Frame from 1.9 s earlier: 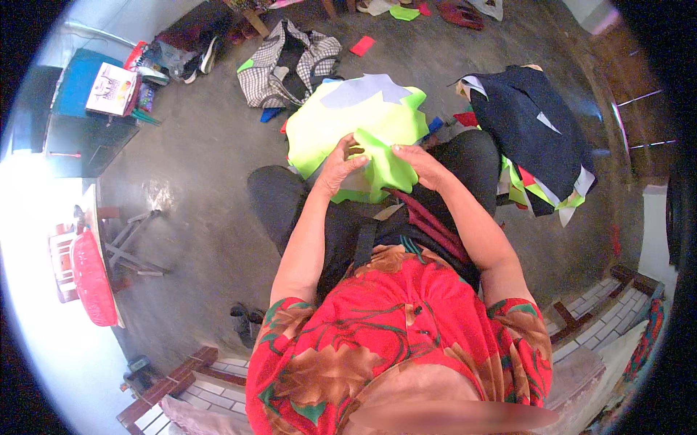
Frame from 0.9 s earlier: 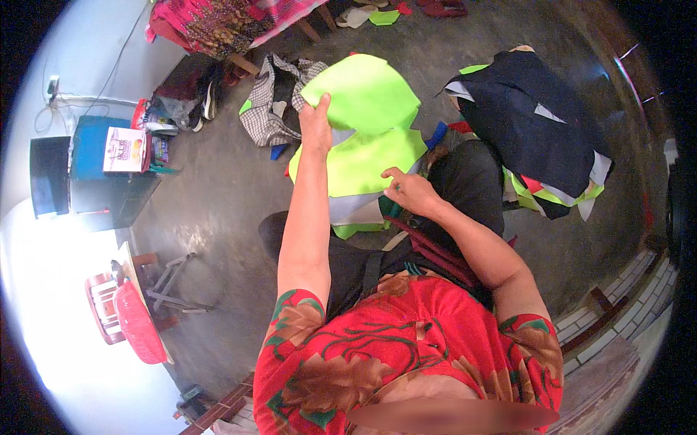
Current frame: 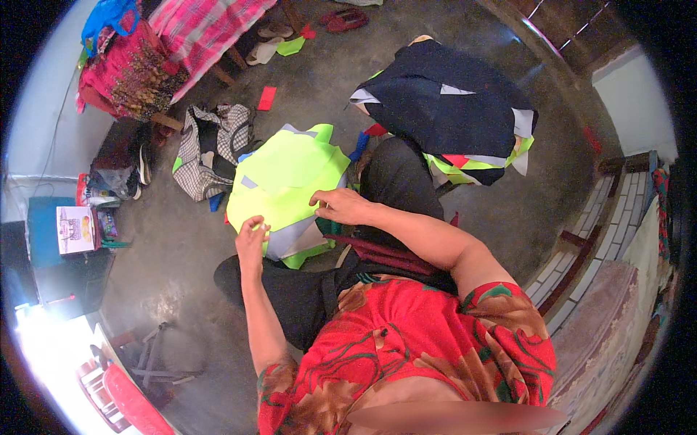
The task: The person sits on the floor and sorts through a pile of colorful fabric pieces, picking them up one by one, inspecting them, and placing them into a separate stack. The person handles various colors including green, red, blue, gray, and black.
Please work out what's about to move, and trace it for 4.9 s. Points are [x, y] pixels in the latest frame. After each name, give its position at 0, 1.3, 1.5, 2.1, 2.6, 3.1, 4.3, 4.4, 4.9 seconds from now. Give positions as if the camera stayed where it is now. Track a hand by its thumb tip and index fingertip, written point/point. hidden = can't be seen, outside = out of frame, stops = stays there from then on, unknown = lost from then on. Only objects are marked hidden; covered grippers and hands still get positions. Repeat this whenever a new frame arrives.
long navy fabric strip: [457, 74] [468, 49] [463, 61] [406, 121] [430, 119] [441, 124] [391, 118] [363, 103] [295, 139]
left hand: [263, 225]/[260, 218] [269, 225]/[266, 220] [270, 223]/[268, 218] [268, 228]/[266, 222] [272, 230]/[270, 225] [274, 230]/[271, 224] [279, 223]/[278, 218] [278, 221]/[278, 217] [250, 211]/[280, 204]
right hand: [318, 213]/[315, 203] [500, 47]/[499, 37] [488, 70]/[483, 48] [393, 132]/[389, 119] [497, 96]/[499, 88] [511, 128]/[513, 122] [400, 115]/[394, 105] [379, 83]/[362, 70] [322, 65]/[272, 73]

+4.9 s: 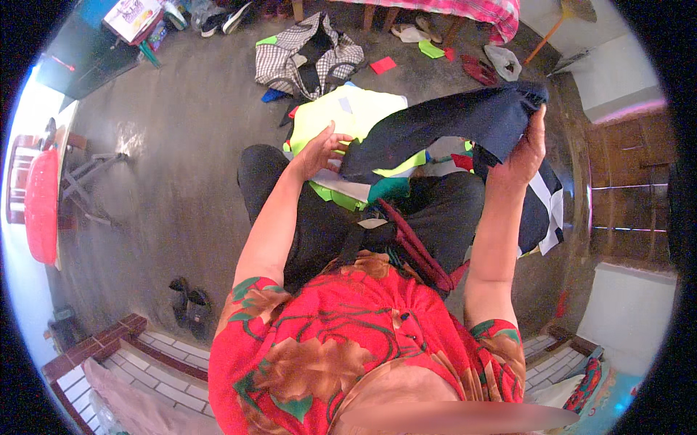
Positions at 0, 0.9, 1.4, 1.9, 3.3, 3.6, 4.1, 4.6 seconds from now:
long navy fabric strip: [457, 115] [458, 130] [388, 99] [375, 103] [363, 103] stops
left hand: [333, 124]/[352, 142] [357, 160]/[357, 147] [288, 102]/[284, 96] [278, 93]/[267, 88] [347, 163]/[354, 137] [344, 164]/[350, 137] [352, 177]/[353, 146] [352, 178]/[354, 145]
right hand: [546, 112]/[528, 86] [562, 117]/[546, 93] [493, 100]/[489, 100] [464, 106]/[468, 106] [409, 161]/[410, 141] [400, 157]/[401, 141] [422, 138]/[423, 126] [523, 169]/[535, 170]

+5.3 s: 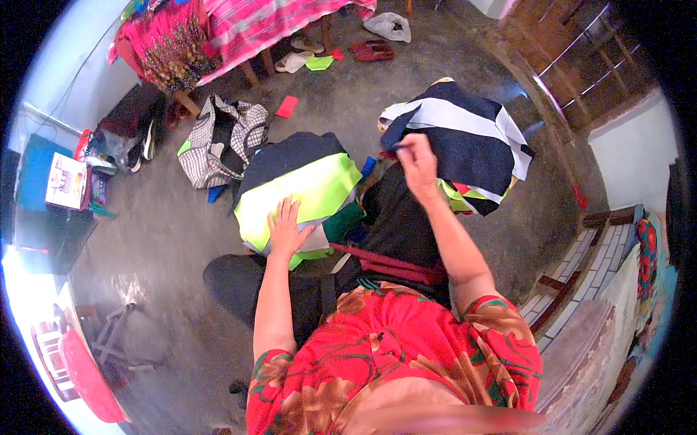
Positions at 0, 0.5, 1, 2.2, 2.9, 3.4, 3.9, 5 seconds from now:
small navy fabric triangle: [396, 133] [350, 211] [360, 221] [300, 220] [306, 216] stops
left hand: [312, 228]/[296, 202] [333, 220]/[313, 196] [348, 236]/[341, 225] [266, 240]/[260, 240] [293, 230]/[286, 222] stops
right hand: [401, 149]/[404, 145] [354, 207]/[348, 204] [357, 194]/[353, 188] [358, 180]/[351, 173] [353, 184]/[346, 177] [454, 147]/[452, 142] [492, 132]/[497, 127] [443, 178]/[433, 149]

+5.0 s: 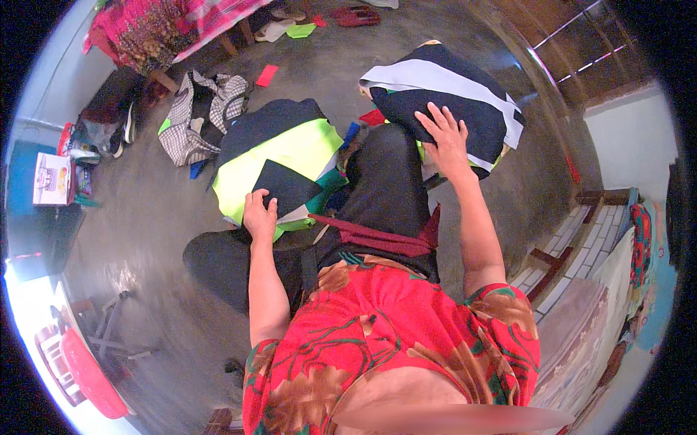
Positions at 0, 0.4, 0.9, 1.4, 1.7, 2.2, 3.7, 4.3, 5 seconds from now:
wide navy fabric strip: [441, 114] [441, 114] [441, 114] [441, 114] [441, 114] [441, 114] [416, 116] [394, 145] [289, 130]
left hand: [274, 202]/[265, 194] [275, 201]/[267, 193] [274, 200]/[265, 192] [273, 200]/[266, 192] [274, 200]/[266, 192] [275, 200]/[266, 193] [274, 198]/[266, 192] [323, 168]/[320, 160] [264, 109]/[268, 102]
right hand: [430, 143]/[419, 113] [430, 142]/[419, 116] [421, 139]/[416, 116] [418, 130]/[418, 117] [417, 131]/[419, 116] [419, 134]/[418, 118] [407, 120]/[397, 107] [373, 149]/[362, 144] [372, 149]/[373, 132]

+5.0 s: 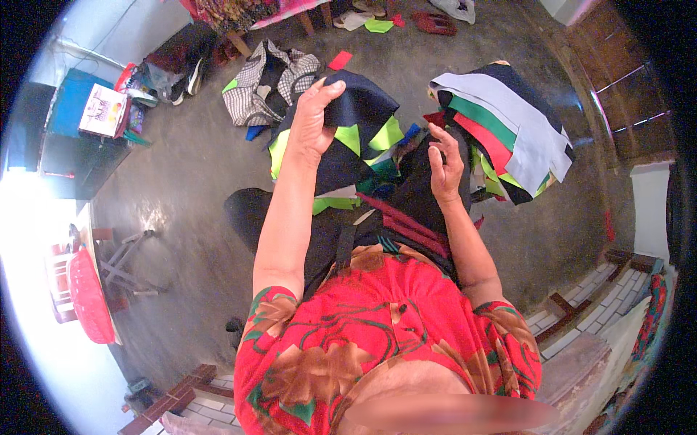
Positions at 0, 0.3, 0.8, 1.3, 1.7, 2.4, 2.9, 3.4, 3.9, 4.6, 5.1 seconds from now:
wide navy fabric strip: [362, 107] [365, 47] [363, 134] [362, 143] [364, 145] stops
small light gray fabric piece: [529, 163] [529, 163] [529, 163] [529, 163] [529, 163] [529, 163] [529, 163] [541, 146] [348, 168] [271, 137] [278, 165]
left hand: [342, 84]/[346, 79] [352, 24]/[356, 23] [341, 156]/[342, 149] [344, 178]/[344, 172] [350, 194]/[348, 193] [341, 193]/[327, 196] [341, 192]/[319, 196] [321, 186]/[311, 191] [383, 187]/[384, 168] [268, 143]/[268, 134] [276, 175]/[269, 166]
right hand: [431, 147]/[435, 131] [434, 147]/[435, 134] [433, 144]/[430, 136] [432, 144]/[427, 138] [429, 144]/[425, 140] [423, 145]/[420, 141] [512, 148]/[527, 144] [528, 152]/[529, 151] [380, 182]/[379, 172] [426, 145]/[418, 142] [417, 149]/[411, 146]

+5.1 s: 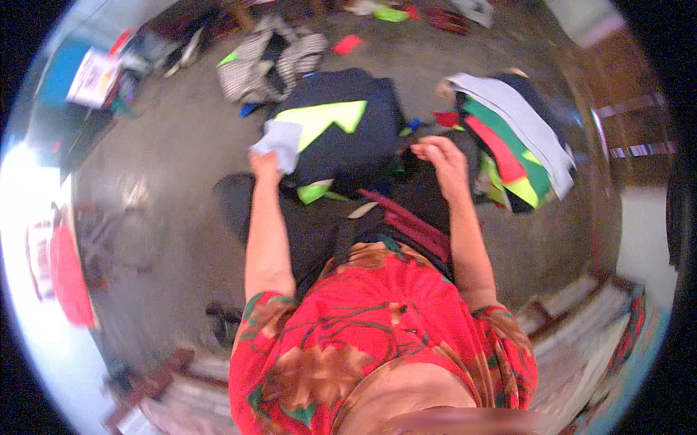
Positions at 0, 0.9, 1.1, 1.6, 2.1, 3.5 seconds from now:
small light gray fabric piece: [278, 144] [287, 132] [287, 133] [287, 134] [288, 133] [308, 142]
long light gray fabric strip: [521, 113] [521, 113] [521, 113] [521, 113] [534, 137] [494, 145]
left hand: [274, 153]/[268, 143] [296, 152]/[283, 135] [297, 151]/[284, 136] [299, 151]/[286, 135] [300, 151]/[287, 135] [421, 137]/[428, 144]
right hand: [429, 146]/[422, 143] [456, 131]/[457, 124] [481, 102]/[494, 86] [484, 102]/[488, 95] [522, 118]/[517, 114] [449, 153]/[448, 145]

